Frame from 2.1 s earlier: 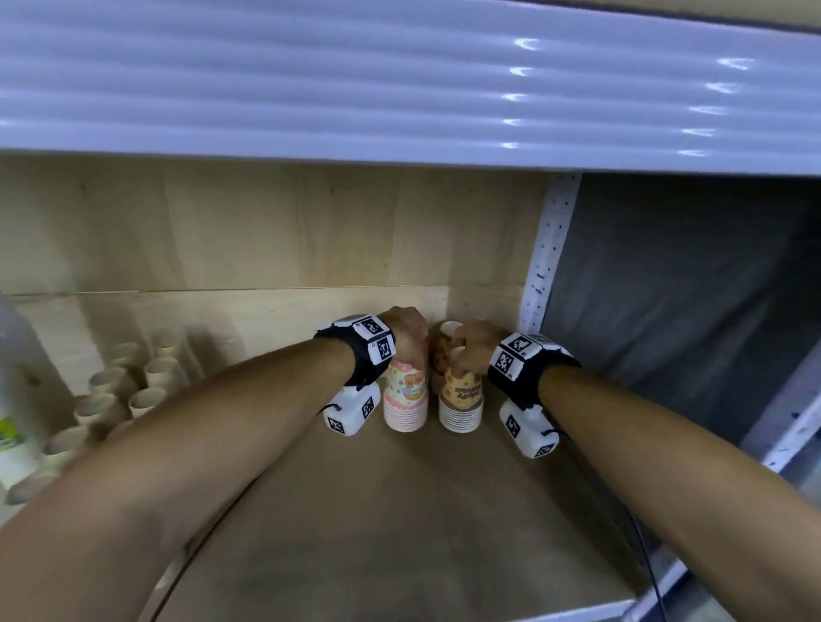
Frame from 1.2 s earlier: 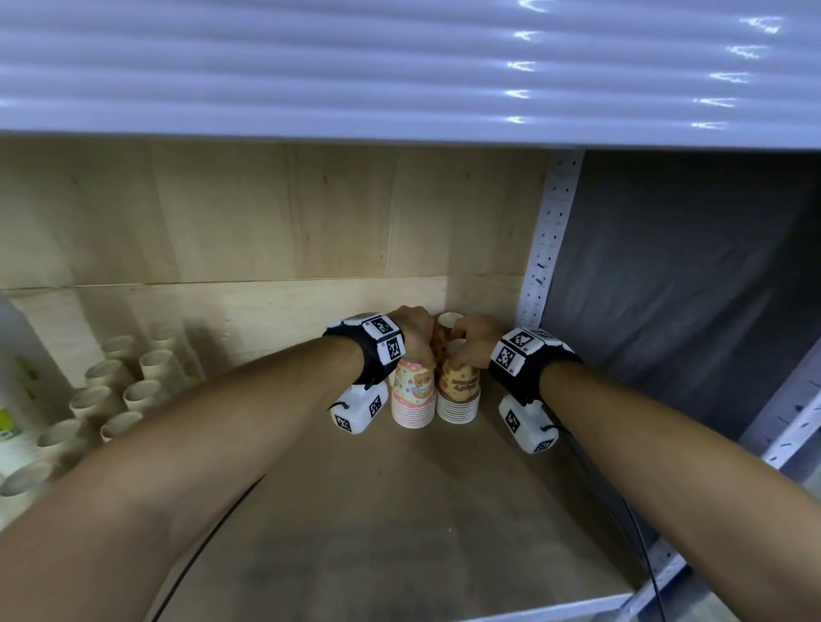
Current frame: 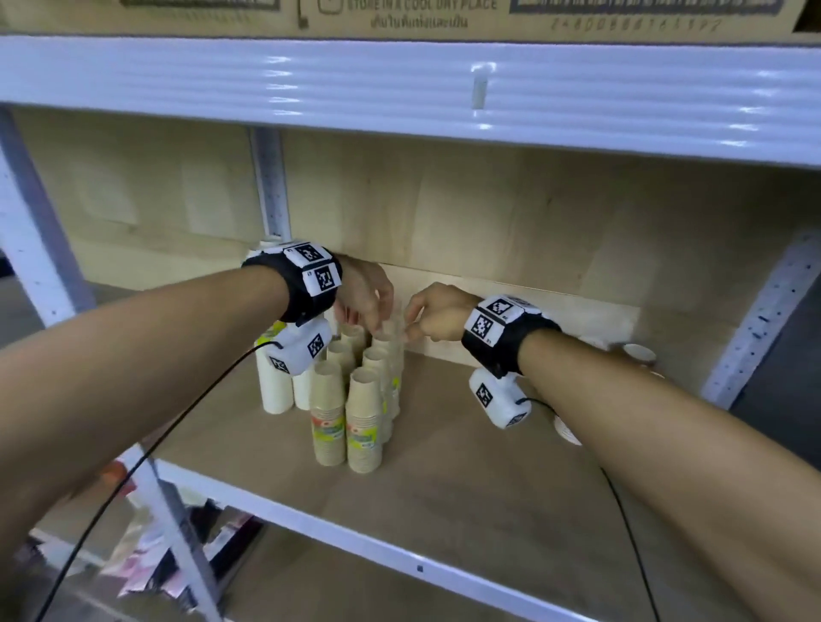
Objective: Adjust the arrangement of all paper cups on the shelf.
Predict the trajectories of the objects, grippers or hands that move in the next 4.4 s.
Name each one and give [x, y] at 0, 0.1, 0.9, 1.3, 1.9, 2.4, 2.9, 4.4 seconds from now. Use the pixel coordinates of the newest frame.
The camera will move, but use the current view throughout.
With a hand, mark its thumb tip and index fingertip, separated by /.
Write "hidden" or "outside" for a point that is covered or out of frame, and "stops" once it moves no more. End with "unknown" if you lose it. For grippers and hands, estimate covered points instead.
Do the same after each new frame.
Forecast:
tan paper cup stack: [328, 414] [328, 414] [322, 425] [324, 434] [411, 383] [459, 346] [475, 345] hidden
tan paper cup stack: [364, 422] [364, 422] [358, 432] [359, 438] [449, 402] [503, 362] [504, 345] hidden
left hand: [374, 334]/[381, 323] [356, 338]/[365, 329] [332, 396]/[341, 375] [333, 396]/[343, 379] [416, 344]/[428, 334] [464, 311]/[474, 303] [480, 311]/[487, 306] [377, 314]/[385, 307]
right hand: [403, 337]/[406, 326] [383, 340]/[389, 328] [348, 389]/[357, 374] [354, 396]/[361, 380] [451, 360]/[451, 346] [512, 336]/[506, 325] [511, 324]/[509, 314] [394, 321]/[397, 315]

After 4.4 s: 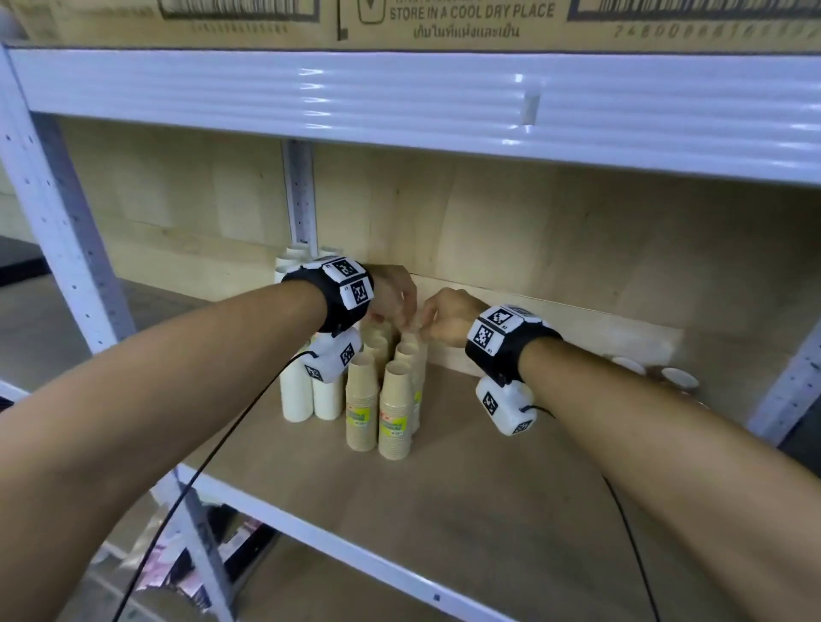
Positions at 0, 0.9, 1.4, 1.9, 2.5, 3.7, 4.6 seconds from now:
tan paper cup stack: [362, 404] [356, 412] [388, 415] [456, 371] [474, 346] [476, 347] hidden
tan paper cup stack: [395, 410] [390, 418] [425, 419] [502, 388] [532, 371] [529, 369] hidden
left hand: [401, 328]/[410, 320] [366, 377]/[373, 367] [402, 373]/[407, 363] [467, 336]/[471, 329] [482, 320]/[484, 310] [495, 311]/[489, 294] [389, 330]/[385, 326]
right hand: [419, 335]/[422, 329] [383, 382]/[387, 375] [424, 374]/[425, 362] [505, 353]/[506, 343] [537, 350]/[539, 344] [530, 348]/[528, 333] [401, 348]/[409, 336]

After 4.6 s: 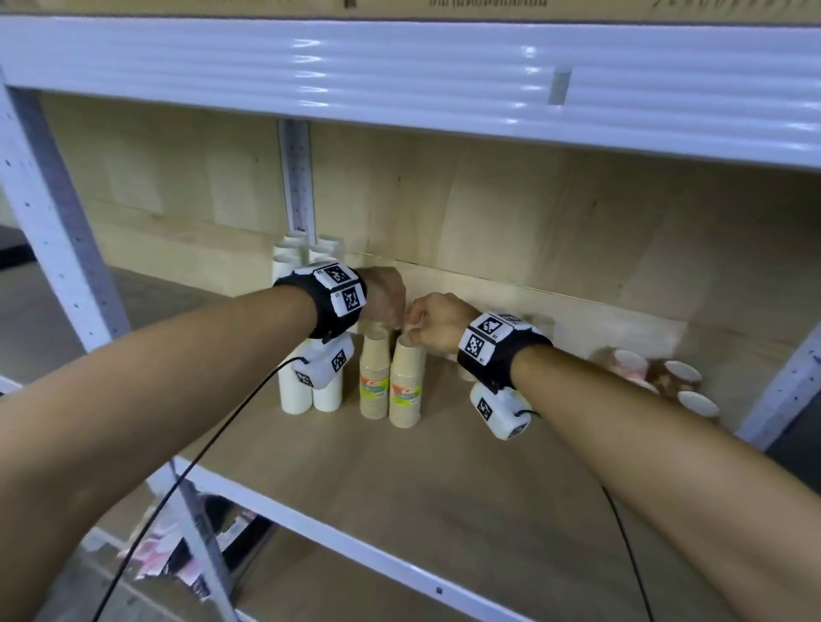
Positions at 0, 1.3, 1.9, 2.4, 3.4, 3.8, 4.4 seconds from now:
tan paper cup stack: [375, 375] [420, 380] [470, 353] [472, 350] [461, 359] stops
tan paper cup stack: [407, 382] [452, 381] [501, 356] [501, 351] [517, 364] stops
left hand: [391, 322]/[387, 317] [431, 341]/[439, 333] [482, 324]/[484, 314] [484, 326]/[484, 318] [408, 293]/[415, 284] [395, 324]/[390, 319] [391, 324]/[393, 317]
right hand: [403, 340]/[411, 328] [449, 348]/[452, 335] [498, 336]/[504, 334] [496, 337]/[501, 330] [427, 308]/[430, 304] [402, 326]/[404, 322] [409, 335]/[410, 327]

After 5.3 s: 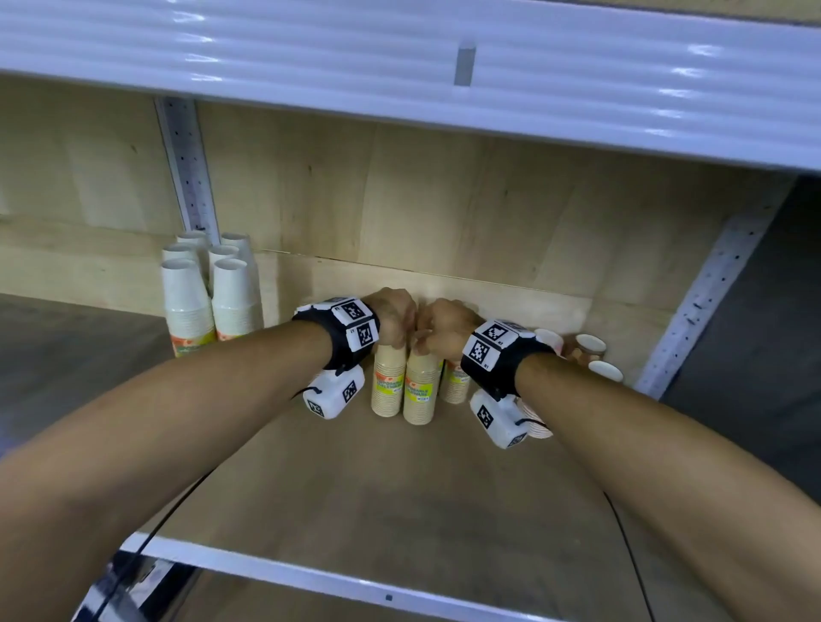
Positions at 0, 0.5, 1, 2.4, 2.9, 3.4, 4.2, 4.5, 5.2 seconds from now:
tan paper cup stack: hidden [309, 307] [309, 307] [311, 351] [311, 364] [357, 401] [422, 402] stops
tan paper cup stack: hidden hidden hidden [340, 345] [343, 363] [398, 412] [469, 401] [460, 389] [455, 397]
left hand: [400, 339]/[402, 329] [404, 344]/[410, 333] [396, 309]/[398, 300] [316, 308]/[318, 304] [318, 322]/[320, 314] [369, 359]/[368, 347] [432, 370]/[437, 357] [436, 369]/[439, 355] [423, 316]/[415, 303]
right hand: [416, 352]/[422, 341] [424, 349]/[424, 341] [416, 327]/[421, 320] [342, 313]/[339, 311] [343, 328]/[344, 318] [401, 364]/[399, 349] [477, 364]/[477, 355] [470, 354]/[468, 345] [435, 303]/[445, 304]

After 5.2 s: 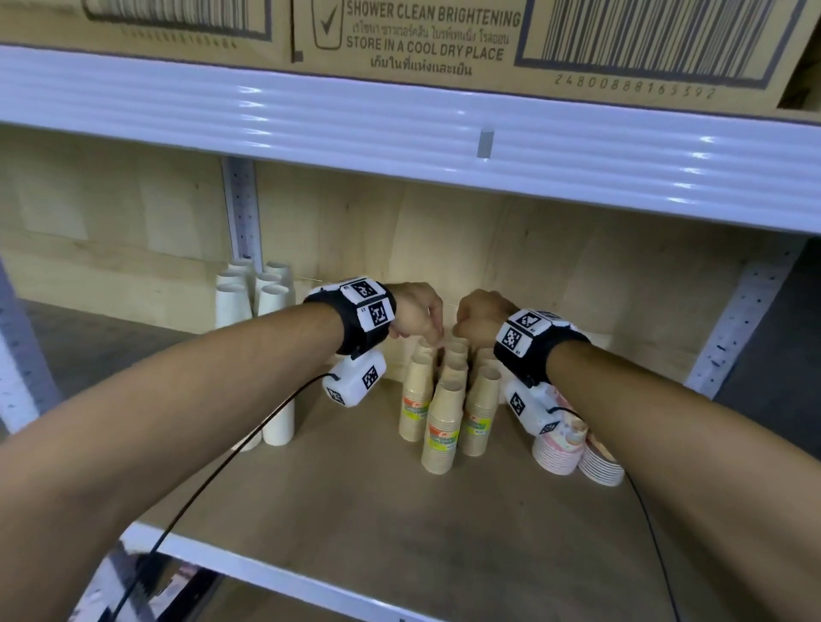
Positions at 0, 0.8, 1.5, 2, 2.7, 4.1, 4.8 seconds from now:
tall white cup stack: [235, 321] [235, 321] [220, 375] [296, 348] [346, 319] [352, 261] [352, 261]
tall white cup stack: [276, 359] [276, 359] [264, 374] [333, 348] [374, 326] [379, 270] [379, 270]
tall white cup stack: [231, 280] [231, 280] [231, 280] [231, 280] [231, 280] [231, 280] [229, 356]
tall white cup stack: [269, 281] [269, 281] [269, 281] [269, 281] [269, 281] [269, 281] [262, 354]
left hand: [445, 344]/[437, 332] [239, 282]/[235, 263] [251, 306]/[251, 287] [318, 281]/[317, 267] [364, 274]/[363, 257] [286, 223]/[284, 214] [245, 288]/[244, 273]
right hand: [456, 332]/[465, 334] [262, 280]/[276, 278] [264, 307]/[268, 286] [330, 290]/[339, 280] [376, 281]/[385, 268] [300, 247]/[309, 235] [250, 292]/[263, 284]

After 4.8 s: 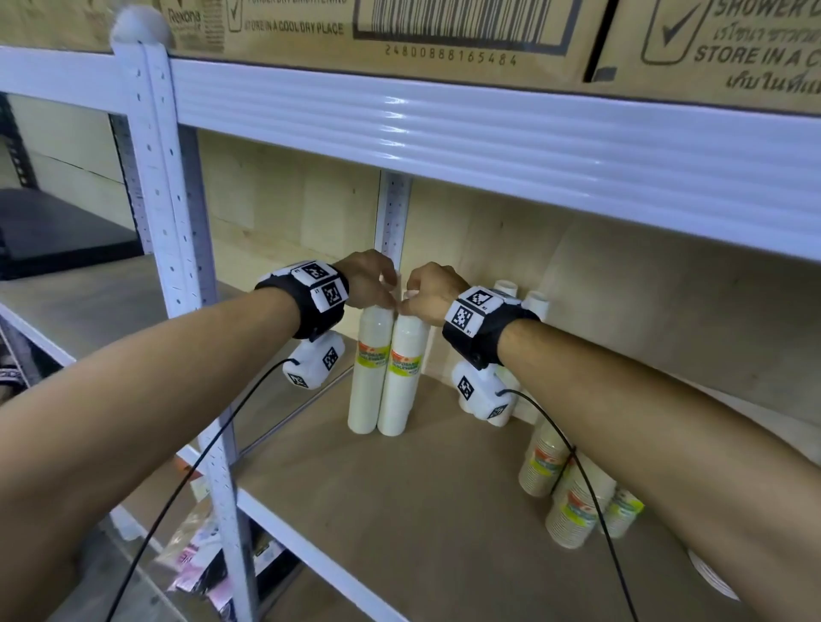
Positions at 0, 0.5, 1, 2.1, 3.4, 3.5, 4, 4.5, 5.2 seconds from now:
tall white cup stack: [369, 368] [381, 373] [454, 369] [484, 357] [466, 383] [466, 383] [466, 383] hidden hidden
tall white cup stack: [402, 373] [414, 381] [485, 385] [513, 368] [499, 397] [499, 397] [499, 397] [499, 397] hidden
tall white cup stack: [378, 374] [378, 374] [378, 374] [378, 374] [382, 344] [383, 344] [415, 371] [455, 380] [469, 380]
tall white cup stack: [406, 384] [406, 384] [406, 384] [406, 384] [410, 349] [411, 350] [444, 385] [485, 397] [501, 396]
left hand: [396, 303]/[394, 286] [407, 306]/[409, 291] [475, 309]/[481, 292] [506, 298]/[511, 284] [399, 295]/[405, 275] [400, 295]/[409, 275] [434, 313]/[444, 300] [476, 324]/[489, 309] [487, 328]/[503, 314]
right hand: [400, 308]/[411, 300] [412, 310]/[425, 299] [485, 318]/[499, 306] [507, 301]/[521, 296] [422, 297]/[420, 285] [422, 297]/[422, 283] [450, 318]/[455, 299] [493, 333]/[498, 315] [511, 336]/[514, 319]

